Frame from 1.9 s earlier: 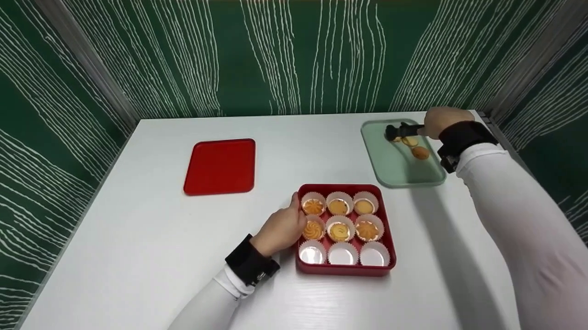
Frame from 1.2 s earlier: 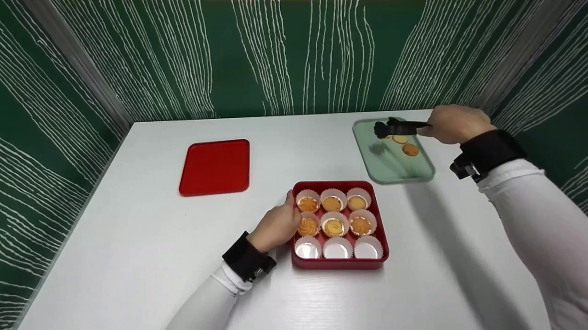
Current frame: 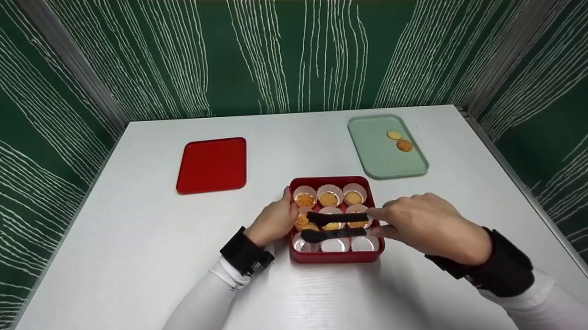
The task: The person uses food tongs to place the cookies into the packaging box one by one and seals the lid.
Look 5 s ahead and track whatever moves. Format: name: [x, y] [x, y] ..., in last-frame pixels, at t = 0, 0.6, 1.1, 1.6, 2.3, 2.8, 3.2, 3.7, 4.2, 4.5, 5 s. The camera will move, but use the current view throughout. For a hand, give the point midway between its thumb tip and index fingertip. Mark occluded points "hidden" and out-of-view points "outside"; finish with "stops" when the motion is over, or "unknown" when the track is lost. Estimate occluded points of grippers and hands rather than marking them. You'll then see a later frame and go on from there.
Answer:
black-tipped food tongs: [360, 225] [352, 234] [365, 212] [424, 152] [428, 160] [421, 165] [422, 165] [422, 164] [423, 165] [418, 162] [384, 202]
orange-brown round cookie: [404, 146] [404, 146] [404, 146] [404, 146] [404, 146] [398, 151] [397, 152] [394, 152] [380, 150] [371, 149] [325, 205]
right hand: [384, 226] [380, 238] [388, 216] [439, 159] [443, 164] [436, 169] [436, 169] [437, 169] [438, 168] [436, 166] [405, 204]

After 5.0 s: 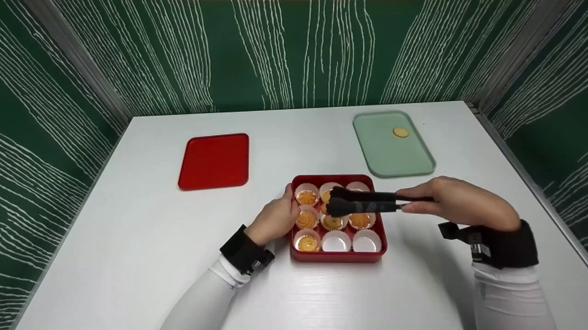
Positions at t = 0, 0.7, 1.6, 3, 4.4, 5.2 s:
black-tipped food tongs: [388, 202] [382, 221] [409, 167] [427, 129] [420, 142] [404, 225]
orange-brown round cookie: [327, 204] [326, 237] stops
pale yellow round cookie: [401, 132] [401, 132] [401, 132] [403, 135] [372, 142] [359, 233]
right hand: [409, 204] [402, 219] [428, 171] [449, 132] [445, 151] [428, 226]

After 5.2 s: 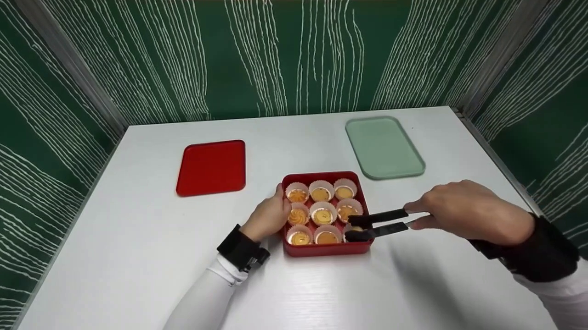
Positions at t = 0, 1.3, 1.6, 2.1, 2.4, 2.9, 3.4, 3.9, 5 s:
black-tipped food tongs: [398, 221] [450, 147] [459, 153] [443, 167] [444, 170] stops
left hand: [296, 189] [296, 189] [297, 188] [296, 188] [296, 188] [296, 188] [297, 189] [296, 188] [197, 172]
right hand: [420, 222] [468, 154] [473, 160] [457, 180] [460, 183] [460, 181] [398, 169] [369, 185] [370, 185]

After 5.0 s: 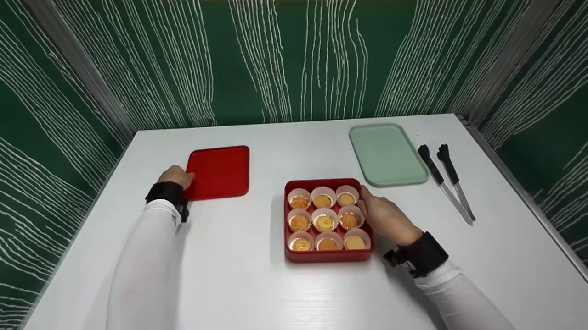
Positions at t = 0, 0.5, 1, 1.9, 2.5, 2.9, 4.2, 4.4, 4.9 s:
red square lid: [217, 172] [219, 173] [219, 171] [242, 141] [334, 182] [333, 184] [331, 210] stops
left hand: [201, 177] [198, 179] [199, 173] [231, 140] [302, 170] [305, 165] [310, 194] [311, 196] [312, 205]
right hand: [372, 192] [372, 193] [372, 193] [372, 187] [381, 178] [381, 175] [370, 206] [370, 210] [369, 210]

